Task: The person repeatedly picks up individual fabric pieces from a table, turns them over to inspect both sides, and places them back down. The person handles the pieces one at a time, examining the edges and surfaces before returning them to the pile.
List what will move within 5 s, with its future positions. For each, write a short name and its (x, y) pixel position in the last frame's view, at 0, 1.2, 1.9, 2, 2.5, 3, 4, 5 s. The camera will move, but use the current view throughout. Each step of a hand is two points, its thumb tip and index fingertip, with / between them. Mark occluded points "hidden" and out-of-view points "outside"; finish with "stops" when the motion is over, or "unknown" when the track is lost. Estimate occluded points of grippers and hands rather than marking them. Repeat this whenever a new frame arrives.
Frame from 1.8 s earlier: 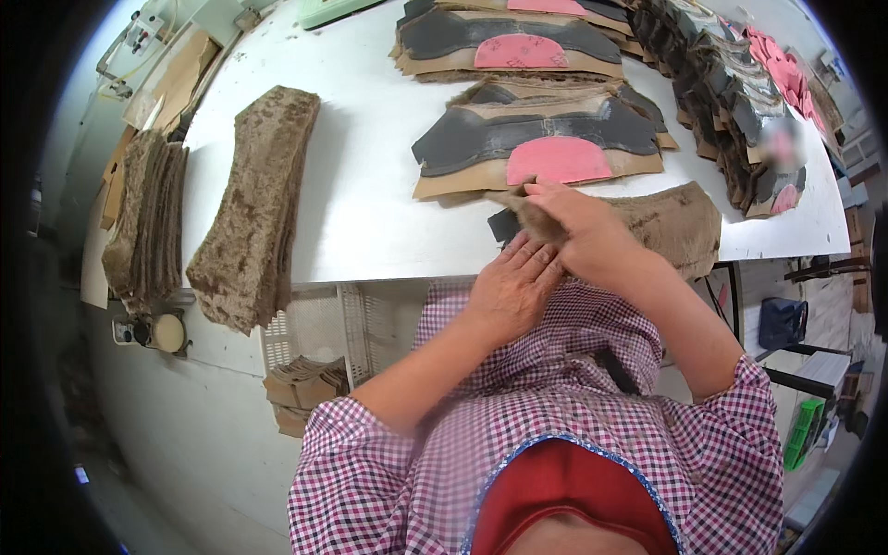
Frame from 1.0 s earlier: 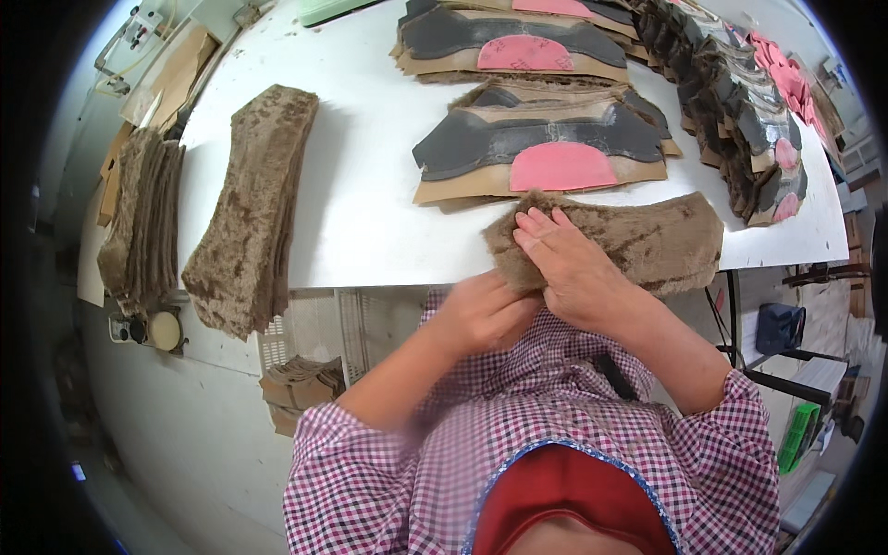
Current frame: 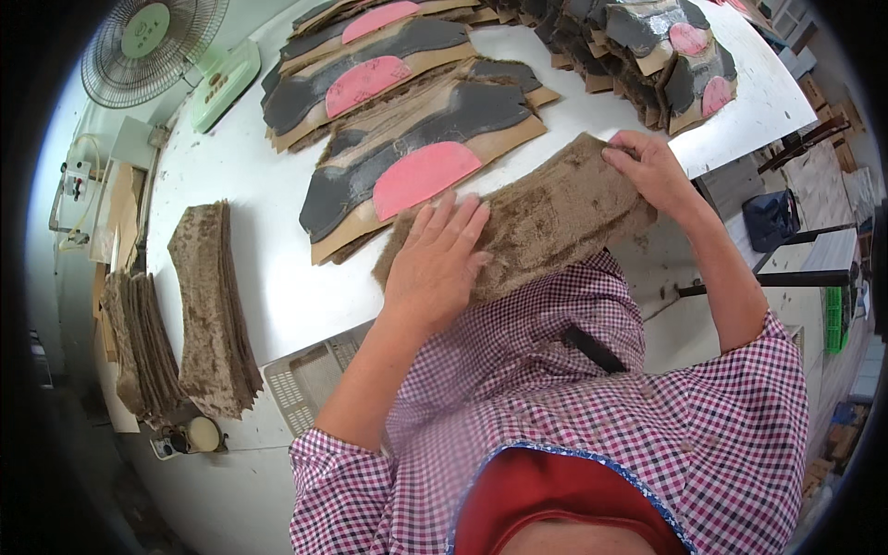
fur-lined brown shoe upper: (524, 226) (505, 218) (511, 226) (519, 220) (236, 237) (210, 303) (207, 317) (207, 317)
fur-lined brown shoe upper: (416, 164) (416, 164) (416, 164) (416, 164) (416, 164) (416, 164) (451, 198) (437, 234)
left hand: (484, 254)/(485, 207) (587, 207)/(588, 172) (489, 294)/(493, 253) (511, 232)/(508, 197) (198, 237)/(215, 247) (203, 254)/(190, 252) (406, 157)/(412, 143) (321, 254)/(417, 179)
right hand: (610, 154)/(618, 155) (588, 189)/(573, 158) (594, 169)/(592, 132) (598, 170)/(595, 132) (620, 146)/(614, 123) (570, 163)/(570, 135) (449, 155)/(441, 158) (521, 265)/(500, 271)

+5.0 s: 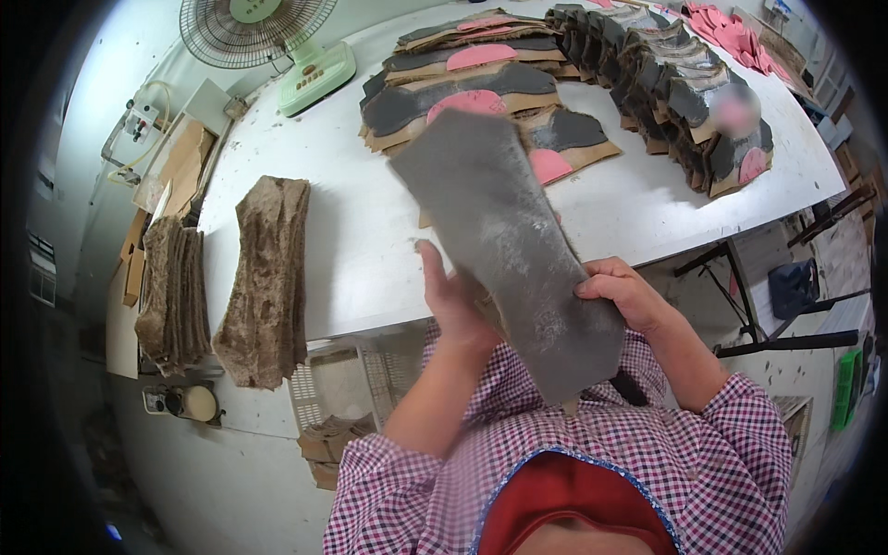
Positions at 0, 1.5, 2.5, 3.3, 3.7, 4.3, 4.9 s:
fur-lined brown shoe upper: (513, 250) (515, 276) (522, 275) (530, 273) (530, 280) (515, 297) (508, 298)
left hand: (427, 238)/(514, 197) (496, 310)/(522, 269) (509, 313)/(536, 276) (534, 308)/(531, 271) (512, 333)/(518, 276) (443, 265)/(477, 233) (446, 299)/(473, 257)
right hand: (581, 285)/(560, 291) (566, 238)/(562, 232) (595, 283)/(595, 278) (605, 248)/(601, 251) (600, 267)/(602, 263) (591, 296)/(585, 284) (563, 218)/(545, 217)

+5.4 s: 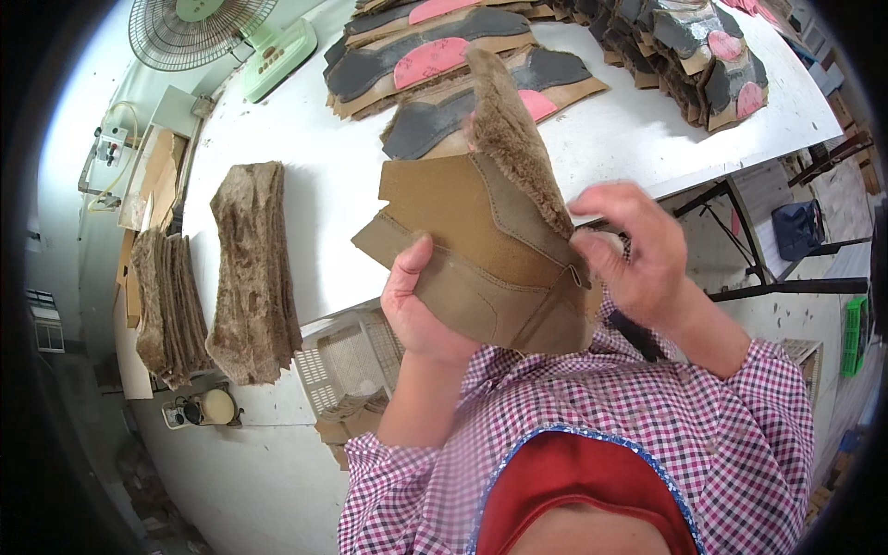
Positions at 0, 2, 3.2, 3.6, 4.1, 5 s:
fur-lined brown shoe upper: (493, 250) (524, 281) (480, 215) (488, 222) (456, 214) (452, 193)
left hand: (410, 247)/(443, 193) (489, 276)/(514, 237) (507, 335)/(518, 272) (521, 335)/(522, 257) (494, 306)/(492, 238) (524, 266)/(503, 230)
right hand: (577, 235)/(585, 196) (564, 252)/(581, 245) (593, 191)/(563, 193) (544, 201)/(552, 206) (588, 260)/(593, 229) (575, 264)/(583, 246)

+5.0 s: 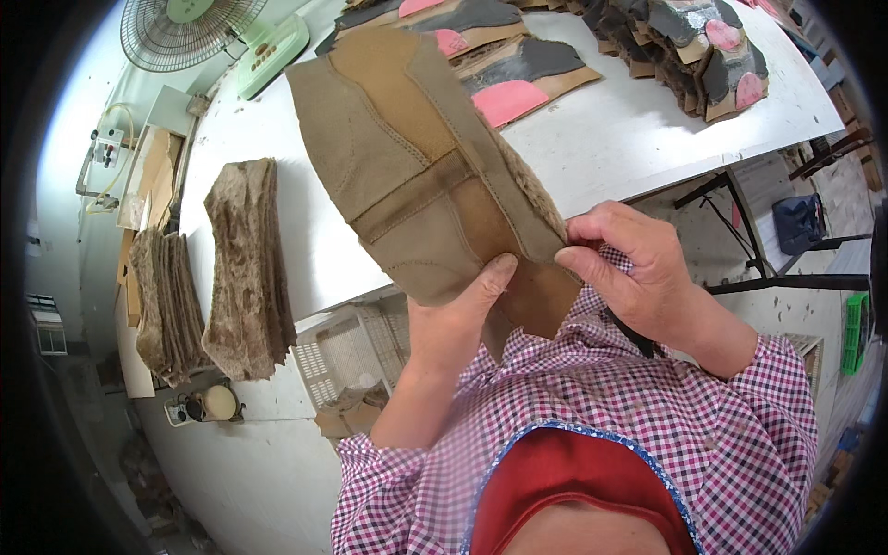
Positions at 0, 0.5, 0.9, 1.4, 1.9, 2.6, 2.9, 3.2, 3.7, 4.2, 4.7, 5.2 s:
fur-lined brown shoe upper: (437, 187) (439, 188) (452, 192) (468, 181) (495, 172) (505, 136) (500, 99) (525, 213) (513, 206) (510, 207) (507, 206) (541, 187)
left hand: (511, 262)/(490, 224) (522, 275)/(501, 235) (534, 280)/(519, 247) (555, 283)/(541, 251) (579, 294)/(565, 259) (499, 293)/(489, 262) (387, 206)/(386, 176) (501, 260)/(490, 232) (410, 199)/(428, 199) (412, 208)/(406, 208) (407, 205)/(397, 190) (509, 180)/(487, 140)
right hand: (565, 259)/(573, 241) (562, 260)/(569, 252) (563, 260)/(565, 248) (571, 247)/(574, 239) (586, 175)/(576, 169) (625, 50)/(618, 78) (622, 18)/(589, 41) (587, 170)/(593, 161) (550, 211)/(531, 185) (552, 224)/(535, 189) (484, 239)/(477, 180) (492, 237)/(481, 182)

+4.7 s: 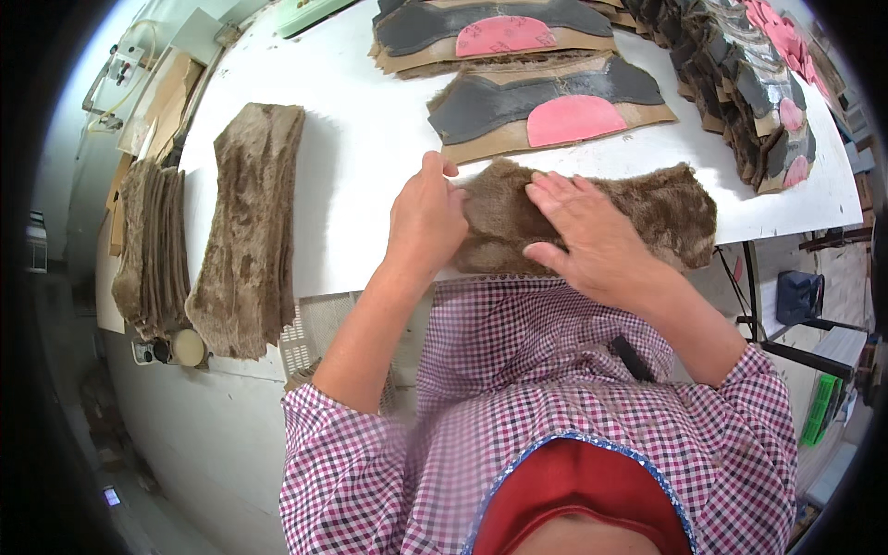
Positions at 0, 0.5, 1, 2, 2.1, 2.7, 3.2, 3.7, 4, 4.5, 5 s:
fur-lined brown shoe upper: (562, 222) (599, 212) (586, 227) (259, 215) stops
fur-lined brown shoe upper: (552, 110) (552, 110) (552, 110) (552, 110) (552, 110) (608, 92) (509, 198) (545, 146) (558, 190) (537, 222) (542, 225)
left hand: (453, 194)/(446, 175) (574, 197)/(557, 148) (579, 218)/(585, 177) (220, 202)/(203, 203) (238, 171)/(217, 165) (566, 151)/(564, 141) (461, 172)/(503, 148) (524, 150)/(542, 143) (472, 187)/(489, 156) (509, 263)/(522, 228) (531, 266)/(566, 237)
right hand: (535, 252)/(540, 188) (542, 251)/(541, 190) (646, 208)/(668, 160) (693, 184)/(683, 170) (691, 180)/(682, 164) (633, 100)/(598, 110) (623, 230)/(585, 205) (593, 220)/(608, 172) (666, 178)/(658, 188) (589, 190)/(573, 192) (641, 243)/(651, 227)

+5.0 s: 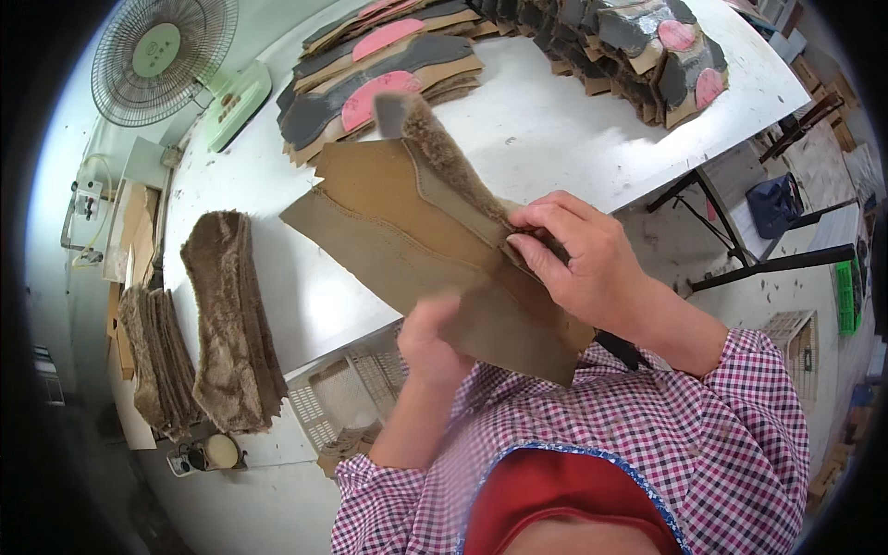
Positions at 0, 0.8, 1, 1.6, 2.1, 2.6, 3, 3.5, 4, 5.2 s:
fur-lined brown shoe upper: (451, 257) (449, 254) (454, 251) (460, 278) (471, 292) (474, 288) (447, 283) (449, 289) (465, 293) (490, 211)
left hand: (433, 300)/(462, 262) (474, 320)/(499, 268) (461, 318)/(476, 260) (368, 270)/(395, 231) (381, 304)/(413, 251) (387, 296)/(416, 246) (369, 299)/(405, 240) (390, 303)/(407, 253) (421, 304)/(444, 252) (460, 337)/(488, 266)
right hand: (523, 244)/(526, 226) (542, 255)/(543, 249) (546, 254)/(549, 251) (541, 263)/(535, 257) (519, 168)/(493, 171) (505, 194)/(503, 182) (519, 292)/(526, 251) (527, 309)/(534, 290) (521, 293)/(529, 282) (562, 139)/(563, 156)

